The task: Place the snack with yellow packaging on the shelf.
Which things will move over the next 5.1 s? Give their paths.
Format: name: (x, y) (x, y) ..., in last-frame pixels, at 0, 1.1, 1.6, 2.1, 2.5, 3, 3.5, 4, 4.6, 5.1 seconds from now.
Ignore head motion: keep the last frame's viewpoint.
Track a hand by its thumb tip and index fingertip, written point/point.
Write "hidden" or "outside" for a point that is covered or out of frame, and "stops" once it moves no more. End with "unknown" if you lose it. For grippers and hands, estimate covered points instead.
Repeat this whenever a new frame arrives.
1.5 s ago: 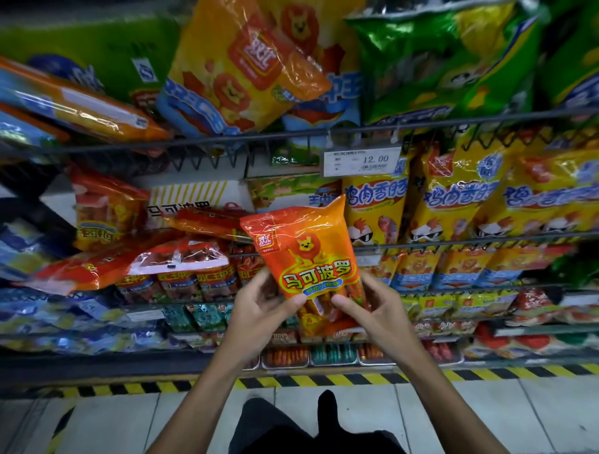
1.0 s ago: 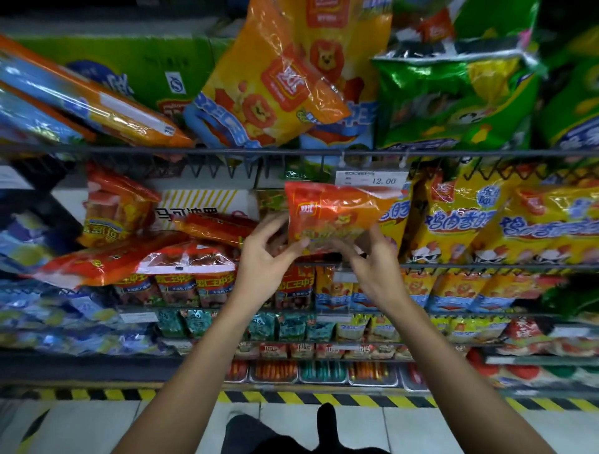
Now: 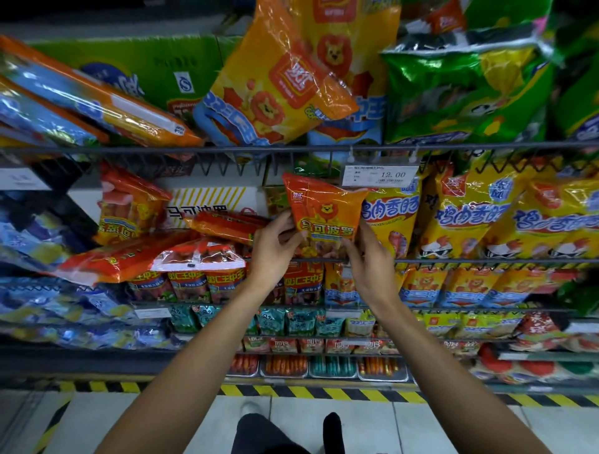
orange sausage pack: (325, 217) (321, 204) (324, 205) stops
orange sausage pack: (229, 227) (229, 227) (229, 227) (229, 227) (212, 228) (216, 215) (227, 213) (248, 213) (264, 215) (252, 204)
left hand: (304, 231)/(301, 213) (315, 247)/(317, 214) (309, 259)/(321, 229) (246, 301)/(246, 267) (254, 300)/(256, 263) (268, 282)/(256, 261) (262, 260)/(240, 226) (261, 255)/(240, 225) (264, 261)/(241, 224) (270, 261)/(258, 216)
right hand: (345, 238)/(357, 211) (332, 251)/(344, 214) (323, 253)/(343, 215) (284, 266)/(286, 230) (260, 250)/(257, 216) (273, 236)/(276, 213) (273, 236)/(280, 209) (280, 239)/(287, 214) (287, 240)/(294, 224) (269, 235)/(287, 202)

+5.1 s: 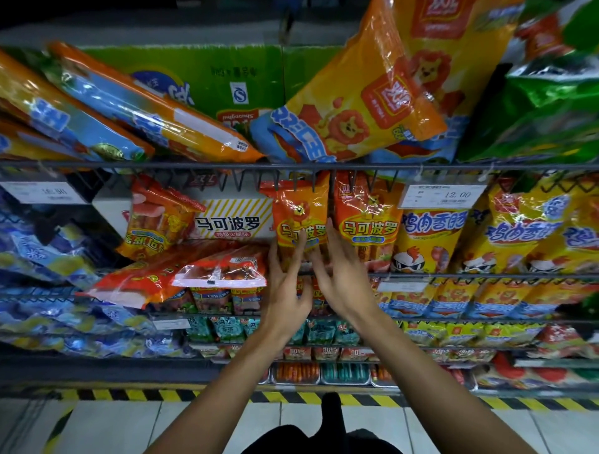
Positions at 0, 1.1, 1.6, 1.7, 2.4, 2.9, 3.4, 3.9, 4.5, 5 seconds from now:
orange sausage pack: (225, 266) (225, 266) (225, 266) (225, 266) (237, 240) (224, 235) (242, 245) (266, 256) (256, 299) (212, 314)
left hand: (309, 276)/(301, 231) (313, 276)/(307, 233) (269, 313)/(274, 285) (241, 321)/(232, 311) (225, 295)/(206, 259) (242, 275)/(207, 237) (231, 288)/(210, 246) (233, 281)/(224, 244) (233, 325)/(228, 299) (243, 293)/(241, 272)
right hand: (313, 250)/(330, 216) (322, 263)/(334, 228) (303, 284)/(302, 254) (285, 287)/(283, 253) (266, 258)/(273, 260) (257, 245)/(267, 252) (268, 258)/(264, 265) (314, 276)/(309, 267) (302, 315)/(295, 305) (298, 322)/(320, 294)

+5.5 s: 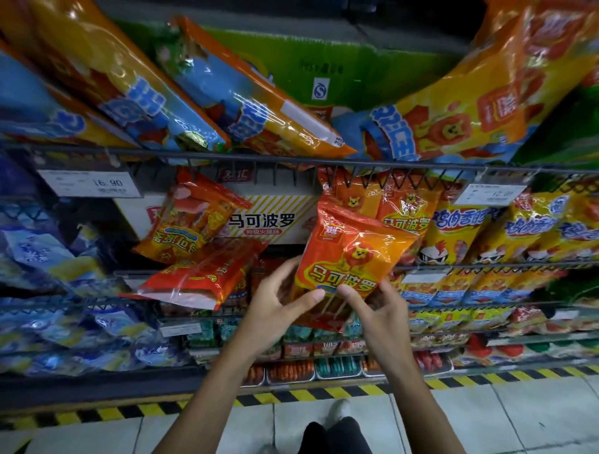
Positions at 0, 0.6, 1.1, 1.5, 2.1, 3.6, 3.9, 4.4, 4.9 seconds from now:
orange sausage pack: (346, 265) (310, 225) (306, 222) (303, 224) (283, 211) (289, 215) stops
orange sausage pack: (198, 274) (198, 274) (198, 274) (198, 274) (198, 274) (198, 274) (197, 276) (225, 238) (223, 231)
left hand: (324, 287)/(317, 251) (287, 252)/(276, 221) (279, 240)/(270, 216) (271, 243)/(267, 221) (291, 277)/(296, 242) (175, 322)/(141, 301) (172, 301)/(174, 288) (193, 245)/(193, 231) (197, 252)/(198, 248)
right hand: (341, 289)/(349, 266) (322, 255)/(323, 232) (315, 246)/(317, 235) (315, 248)/(317, 236) (301, 266)/(305, 236) (245, 310)/(245, 268) (227, 291)/(232, 252) (245, 253)/(256, 264) (244, 238)/(258, 238)

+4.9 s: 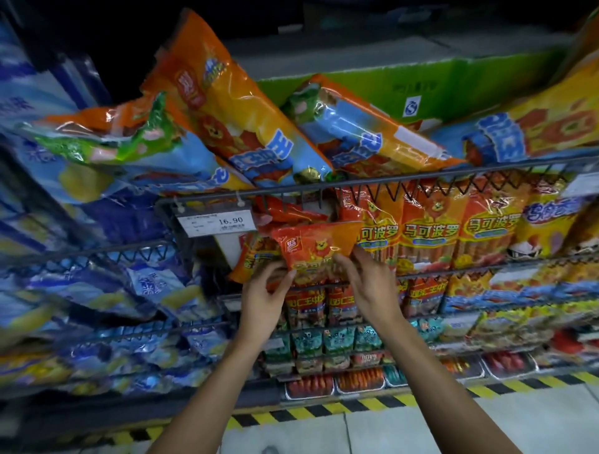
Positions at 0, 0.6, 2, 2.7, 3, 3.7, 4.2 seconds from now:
orange sausage pack: (316, 251) (322, 240) (321, 238) (317, 238) (312, 237) stops
left hand: (296, 273)/(293, 268) (294, 263)/(292, 263) (248, 259)/(235, 244) (306, 284)/(282, 247) (303, 280)/(281, 243) (335, 279)/(328, 243) (258, 267)/(222, 235)
right hand: (339, 255)/(346, 253) (344, 253)/(345, 257) (314, 277)/(304, 257) (340, 265)/(348, 242) (323, 274)/(339, 241) (342, 269)/(359, 233) (318, 282)/(313, 257)

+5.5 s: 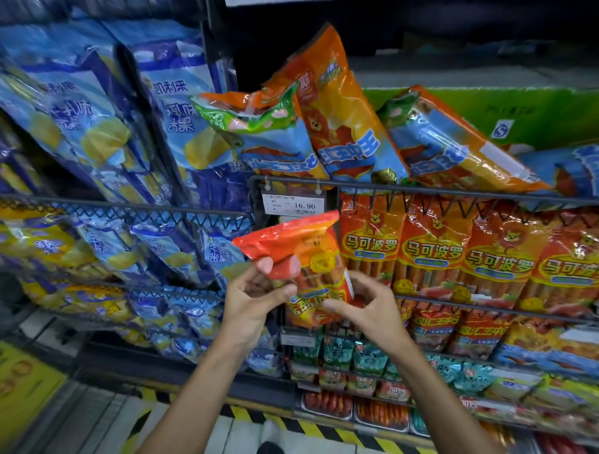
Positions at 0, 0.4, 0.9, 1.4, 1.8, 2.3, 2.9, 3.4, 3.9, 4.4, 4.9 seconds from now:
orange sausage pack: (301, 269) (304, 314) (322, 334) (315, 316) (314, 271) (317, 241) (309, 247) (308, 247) (309, 239) stops
left hand: (293, 289)/(283, 264) (255, 306)/(234, 274) (324, 361)/(309, 335) (319, 320)/(310, 303) (316, 289)/(305, 261) (314, 254)/(301, 223) (305, 257)/(293, 233) (298, 248)/(283, 224) (317, 278)/(316, 246) (326, 269)/(325, 235) (325, 278)/(325, 239)
right hand: (326, 299)/(329, 273) (328, 328)/(326, 293) (324, 341)/(316, 294) (326, 310)/(326, 287) (325, 280)/(328, 251) (325, 252)/(334, 239) (316, 253)/(322, 243) (319, 249)/(329, 246) (334, 274)/(342, 242) (348, 266)/(370, 228) (350, 277)/(366, 233)

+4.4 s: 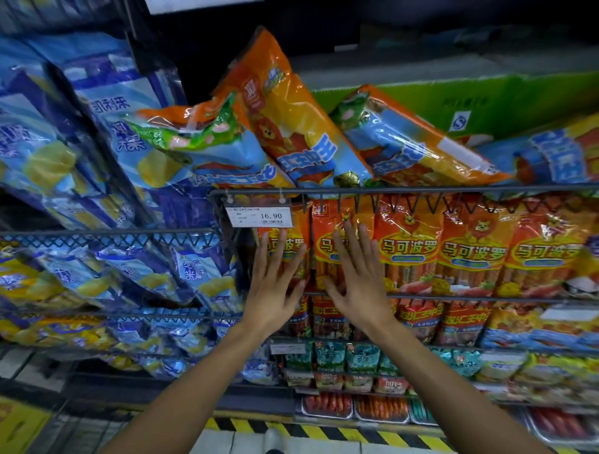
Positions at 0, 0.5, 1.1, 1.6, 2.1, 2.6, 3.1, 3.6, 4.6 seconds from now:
yellow and blue snack bag: (211, 148) (211, 148) (211, 148) (211, 148) (218, 146) (234, 138) (196, 128) (211, 159) (255, 122)
yellow and blue snack bag: (290, 117) (290, 117) (290, 117) (290, 117) (290, 117) (316, 103) (294, 94) stops
left hand: (304, 276)/(299, 243) (303, 286)/(299, 246) (239, 267)/(242, 233) (201, 184)/(167, 153) (220, 169)/(203, 141) (215, 148)/(208, 113) (158, 142)/(140, 105) (180, 180)/(186, 102) (199, 142)/(178, 75)
right hand: (326, 272)/(343, 231) (328, 283)/(339, 236) (347, 261)/(340, 221) (259, 188)/(265, 132) (223, 185)/(228, 141) (244, 177)/(269, 117) (248, 168)/(260, 124) (254, 177)/(261, 130) (261, 171)/(284, 142)

